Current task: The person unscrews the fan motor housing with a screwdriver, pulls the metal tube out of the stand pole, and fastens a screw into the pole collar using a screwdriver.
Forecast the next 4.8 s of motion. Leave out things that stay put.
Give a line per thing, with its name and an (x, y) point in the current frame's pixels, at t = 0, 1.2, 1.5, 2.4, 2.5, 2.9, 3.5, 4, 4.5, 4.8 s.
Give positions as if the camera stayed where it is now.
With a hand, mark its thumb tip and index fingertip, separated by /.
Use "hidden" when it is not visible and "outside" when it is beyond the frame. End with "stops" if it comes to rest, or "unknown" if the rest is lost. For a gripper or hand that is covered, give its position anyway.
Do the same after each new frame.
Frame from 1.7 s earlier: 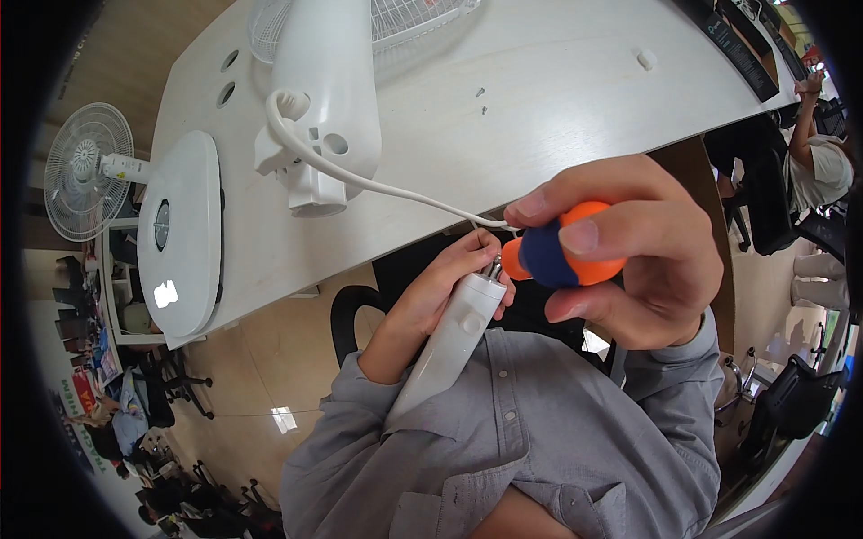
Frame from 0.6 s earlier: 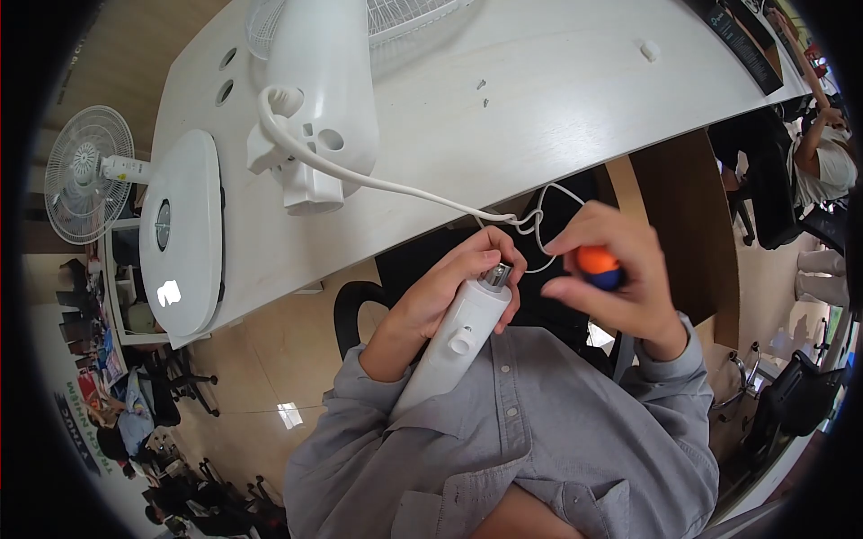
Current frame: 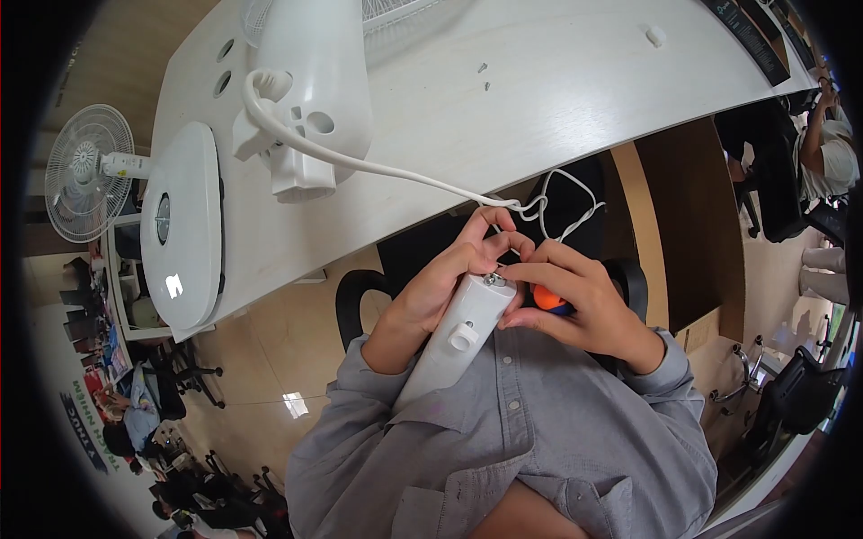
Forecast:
orange and blue screwdriver: (552, 296) (569, 299) (591, 275) (623, 296) (610, 290) (511, 322) (471, 315) (466, 321) (414, 335) (431, 318)
white fan stand pole with metal inner tube: (454, 344) (466, 340) (466, 337) (443, 335) (435, 339) (431, 335) (436, 336) (440, 335) stops
left hand: (486, 258)/(509, 226) (493, 232)/(549, 243) (506, 255)/(558, 269) (478, 243)/(506, 229) (469, 246)/(497, 232) (457, 241)/(484, 230) (469, 239)/(492, 227) (472, 238)/(495, 227) (474, 237)/(494, 225) (478, 235)/(498, 224)
right hand: (513, 326)/(506, 279) (532, 306)/(533, 297) (549, 289)/(544, 279) (727, 379)/(789, 260) (731, 399)/(795, 227) (624, 467)/(700, 355) (569, 425)/(552, 314) (552, 423)/(529, 340) (500, 447)/(456, 366) (458, 398)/(460, 335)

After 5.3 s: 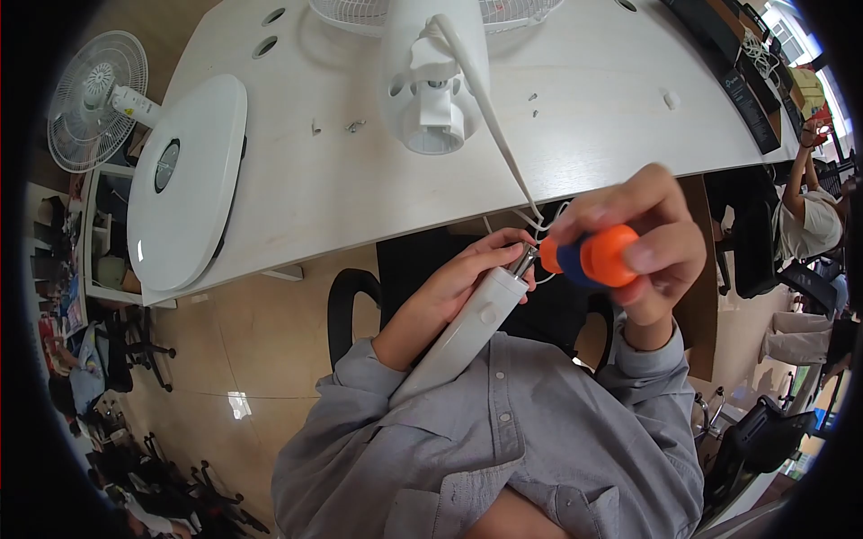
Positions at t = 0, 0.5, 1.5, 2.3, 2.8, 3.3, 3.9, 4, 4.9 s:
orange and blue screwdriver: (580, 257) (604, 233) (567, 273) (573, 291) (537, 290) (509, 269) (603, 148) (597, 128) (688, 353)
white fan stand pole with metal inner tube: (465, 331) (467, 332) (470, 335) (453, 316) (451, 318) (457, 324) (464, 330) (464, 330) (472, 317)
small silver screw: (531, 252) (535, 253) hidden hidden hidden hidden hidden hidden (584, 127)
left hand: (516, 243)/(529, 238) (518, 245)/(532, 241) (514, 246)/(529, 239) (461, 233)/(478, 227) (459, 237)/(475, 229) (476, 242)/(492, 235) (495, 248)/(511, 242) (494, 248)/(510, 242) (499, 235)/(514, 230)
right hand: (632, 345)/(615, 269) (681, 249)/(661, 193) (549, 274)/(548, 261) (544, 298)/(532, 282) (497, 294)/(495, 293) (472, 276)/(471, 278) (586, 146)/(590, 146) (579, 127)/(585, 128) (713, 457)/(727, 467)

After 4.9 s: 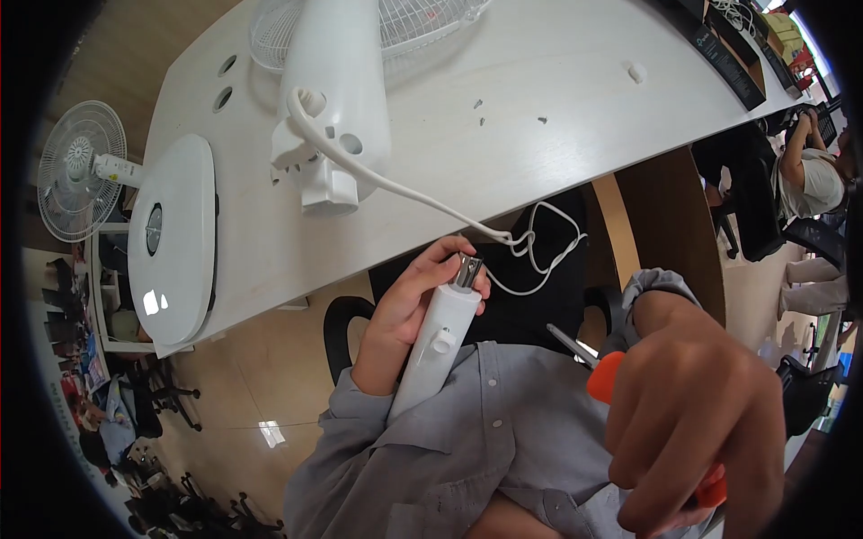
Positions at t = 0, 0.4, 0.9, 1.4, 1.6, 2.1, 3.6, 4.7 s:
orange and blue screwdriver: (631, 398) (675, 311) (514, 124) (579, 204) (567, 273) (571, 266) (653, 280) (599, 265)
white fan stand pole with metal inner tube: (437, 344) (437, 333) (432, 342) (446, 358) (454, 360) (460, 358) stops
small silver screw: (481, 121) (481, 121) (499, 154) (522, 200) (508, 271) (513, 270) (519, 268) (519, 303)
left hand: (453, 260)/(470, 251) (458, 227)/(478, 222) (452, 232)/(473, 225) (474, 252)/(496, 245) (490, 255)/(508, 249) (497, 256)/(517, 252) (515, 261)/(518, 251) (516, 257)/(516, 250)
right hand: (653, 513)/(659, 532) (582, 366)/(553, 323) (490, 123)/(498, 118) (528, 207)/(529, 196) (524, 280)/(519, 265) (525, 276)/(523, 264) (769, 282)/(722, 254) (679, 253)/(613, 223)

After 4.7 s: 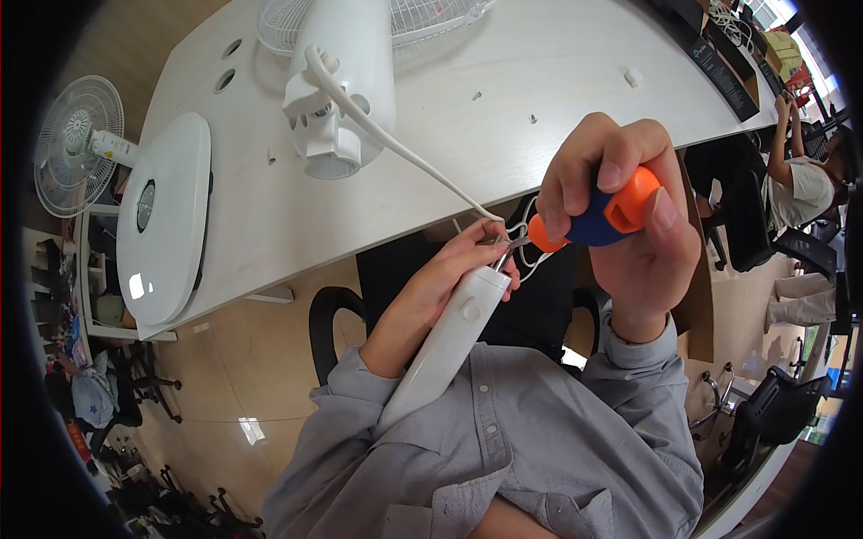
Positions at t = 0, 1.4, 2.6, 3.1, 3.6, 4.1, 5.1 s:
orange and blue screwdriver: (588, 217) (541, 223) (558, 224) (555, 226) (544, 218) (543, 225) (527, 223)
right hand: (666, 202)/(600, 179) (550, 268)/(532, 211) (556, 275)/(549, 247) (558, 286)/(547, 252) (541, 272)/(540, 246) (539, 289)/(529, 257) (512, 298)/(489, 241)

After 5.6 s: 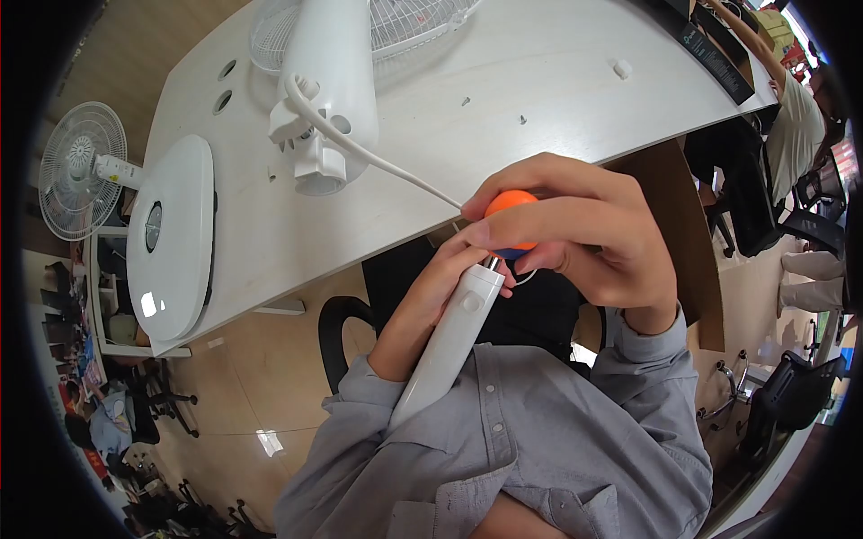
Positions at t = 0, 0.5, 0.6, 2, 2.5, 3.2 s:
orange and blue screwdriver: (511, 224) (525, 227) (530, 233) (565, 323) (570, 273) (548, 267)
white fan stand pole with metal inner tube: (449, 338) (450, 337) (450, 337) (490, 359) (534, 298) (500, 294)
left hand: (487, 236)/(505, 229) (488, 231)/(500, 230) (488, 231)/(500, 233) (568, 256)/(580, 229) (583, 341)/(591, 200) (538, 324)/(510, 286)
right hand: (515, 270)/(483, 241) (498, 290)/(487, 214) (505, 301)/(491, 225) (547, 381)/(528, 269) (534, 314)/(527, 244) (518, 303)/(506, 250)

